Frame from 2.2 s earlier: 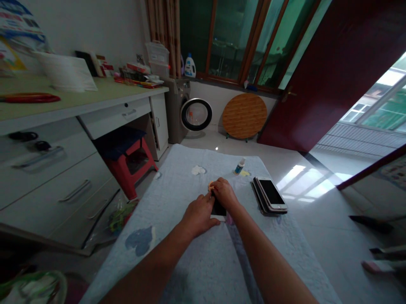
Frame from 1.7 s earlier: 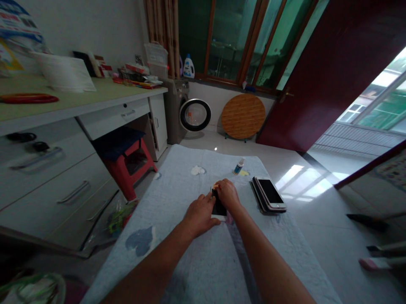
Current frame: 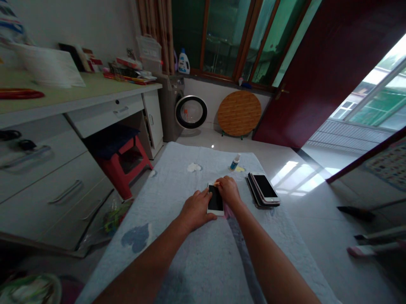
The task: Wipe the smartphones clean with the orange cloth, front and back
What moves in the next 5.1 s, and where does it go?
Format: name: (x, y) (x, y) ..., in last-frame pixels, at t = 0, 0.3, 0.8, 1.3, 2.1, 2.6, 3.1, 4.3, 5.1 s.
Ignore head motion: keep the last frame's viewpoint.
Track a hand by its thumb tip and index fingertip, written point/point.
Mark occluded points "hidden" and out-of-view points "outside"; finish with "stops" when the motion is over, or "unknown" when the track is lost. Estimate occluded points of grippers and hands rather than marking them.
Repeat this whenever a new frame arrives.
orange cloth: (218, 184) (211, 187) (211, 209) (218, 191) (223, 185) (215, 204) (219, 187) (221, 212) (212, 195)
left hand: (216, 219)/(215, 197) (214, 219)/(210, 180) (214, 217)/(212, 184) (212, 218)/(213, 191) (214, 216)/(214, 195) (215, 215)/(212, 191) (215, 217)/(215, 195) (216, 215)/(213, 194) (214, 215)/(213, 184)
right hand: (218, 184)/(216, 184) (212, 186)/(207, 186) (213, 212)/(207, 216) (219, 190)/(217, 188) (223, 184)/(220, 182) (216, 205)/(211, 208) (221, 187)/(217, 186) (221, 215)/(218, 218) (214, 196)/(208, 198)

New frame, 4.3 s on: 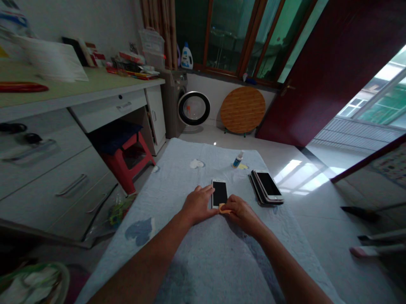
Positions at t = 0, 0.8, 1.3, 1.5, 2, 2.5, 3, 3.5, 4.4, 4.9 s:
orange cloth: (224, 209) (215, 192) (215, 198) (216, 189) (216, 202) (224, 203) (218, 197) (217, 191) (215, 175) (215, 200)
left hand: (218, 212)/(216, 191) (217, 211)/(215, 180) (216, 210)/(215, 179) (216, 208)/(215, 184) (216, 205)/(217, 188) (216, 206)/(218, 192) (218, 205)/(214, 193) (217, 203)/(214, 194) (216, 204)/(216, 206) (215, 203)/(220, 187)
right hand: (224, 212)/(220, 215) (217, 193)/(211, 194) (216, 197)/(211, 198) (217, 190)/(212, 189) (216, 202)/(211, 202) (225, 204)/(222, 207) (219, 199)/(214, 198) (218, 191)/(215, 191) (216, 174)/(214, 174) (215, 200)/(213, 203)

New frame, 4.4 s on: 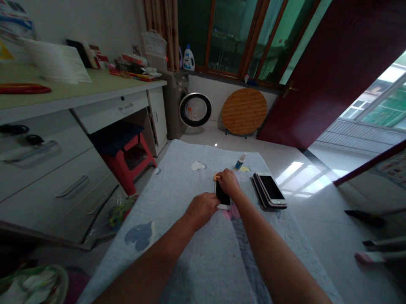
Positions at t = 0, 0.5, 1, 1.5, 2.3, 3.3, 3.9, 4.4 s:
orange cloth: (217, 178) (217, 204) (230, 206) (221, 183) (227, 185) (219, 182) (214, 179) hidden
left hand: (218, 207)/(218, 210) (217, 207)/(222, 190) (217, 210)/(221, 199) (216, 211)/(222, 203) (218, 213)/(221, 203) (218, 214)/(221, 208) (220, 215)/(225, 202) (221, 215)/(226, 201)
right hand: (218, 177)/(216, 176) (217, 203)/(214, 206) (230, 208)/(227, 211) (223, 183)/(220, 183) (228, 186)/(224, 185) (222, 181)/(218, 181) (215, 180)/(212, 180) unknown

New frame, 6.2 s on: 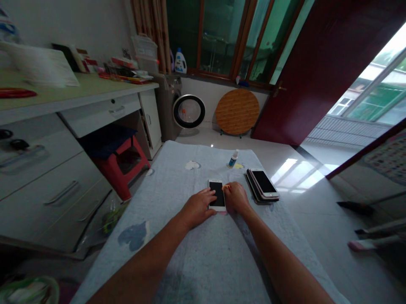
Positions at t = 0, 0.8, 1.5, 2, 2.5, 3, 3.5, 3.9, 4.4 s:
orange cloth: (225, 190) (219, 176) (207, 188) (205, 188) (215, 178) (228, 192) (230, 218) (225, 211) (212, 211)
left hand: (214, 213)/(219, 199) (216, 213)/(220, 202) (219, 214)/(219, 203) (218, 213)/(216, 206) (220, 214)/(216, 206) (221, 214)/(217, 204) (217, 212)/(216, 202) (210, 202)/(214, 193) (210, 201)/(214, 194)
right hand: (226, 188)/(225, 192) (219, 177)/(219, 181) (207, 186)/(204, 187) (208, 187)/(205, 189) (216, 176)/(214, 178) (226, 192)/(225, 198) (229, 219)/(226, 220) (225, 212)/(222, 211) (211, 209)/(209, 210)

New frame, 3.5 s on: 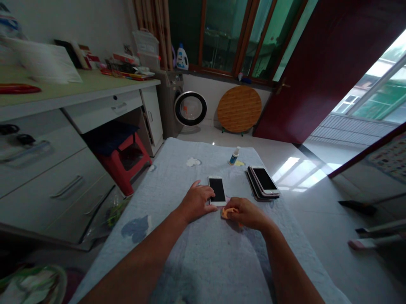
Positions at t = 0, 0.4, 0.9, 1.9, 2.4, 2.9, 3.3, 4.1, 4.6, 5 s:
orange cloth: (230, 214) (225, 206) (212, 206) (215, 203) (220, 183) (217, 196) (207, 183) (209, 201) (213, 182) (210, 177)
left hand: (217, 207)/(216, 198) (210, 197)/(215, 189) (211, 197)/(215, 190) (210, 195)/(215, 189) (212, 197)/(212, 174) (215, 217)/(213, 177) (215, 217)/(204, 170) (214, 215)/(206, 171) (215, 217)/(208, 172) (217, 216)/(218, 196)
right hand: (229, 214)/(226, 215) (226, 207)/(223, 207) (211, 205)/(210, 206) (215, 206)/(213, 207) (222, 185)/(217, 184) (219, 198)/(214, 201) (206, 189)/(203, 189) (208, 202)/(206, 203) (215, 183)/(212, 183) (211, 176)/(208, 177)

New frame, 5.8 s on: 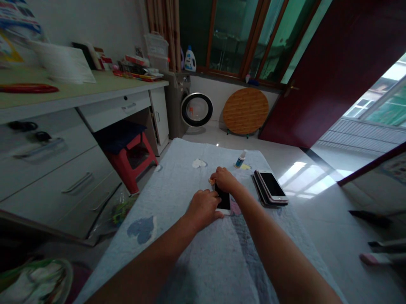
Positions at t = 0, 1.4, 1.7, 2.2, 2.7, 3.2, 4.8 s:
orange cloth: (213, 181) (234, 208) (233, 211) (214, 210) (223, 210) (236, 204) (232, 198)
left hand: (224, 216)/(221, 204) (223, 213)/(222, 198) (216, 200)/(221, 198) (215, 201)/(221, 201) (208, 202)/(221, 198) (221, 217)/(222, 197) (214, 199)/(211, 178)
right hand: (214, 180)/(211, 181) (234, 209)/(232, 213) (233, 213)/(230, 211) (214, 208)/(213, 209) (226, 211)/(223, 211) (235, 205)/(233, 206) (231, 197)/(231, 191)

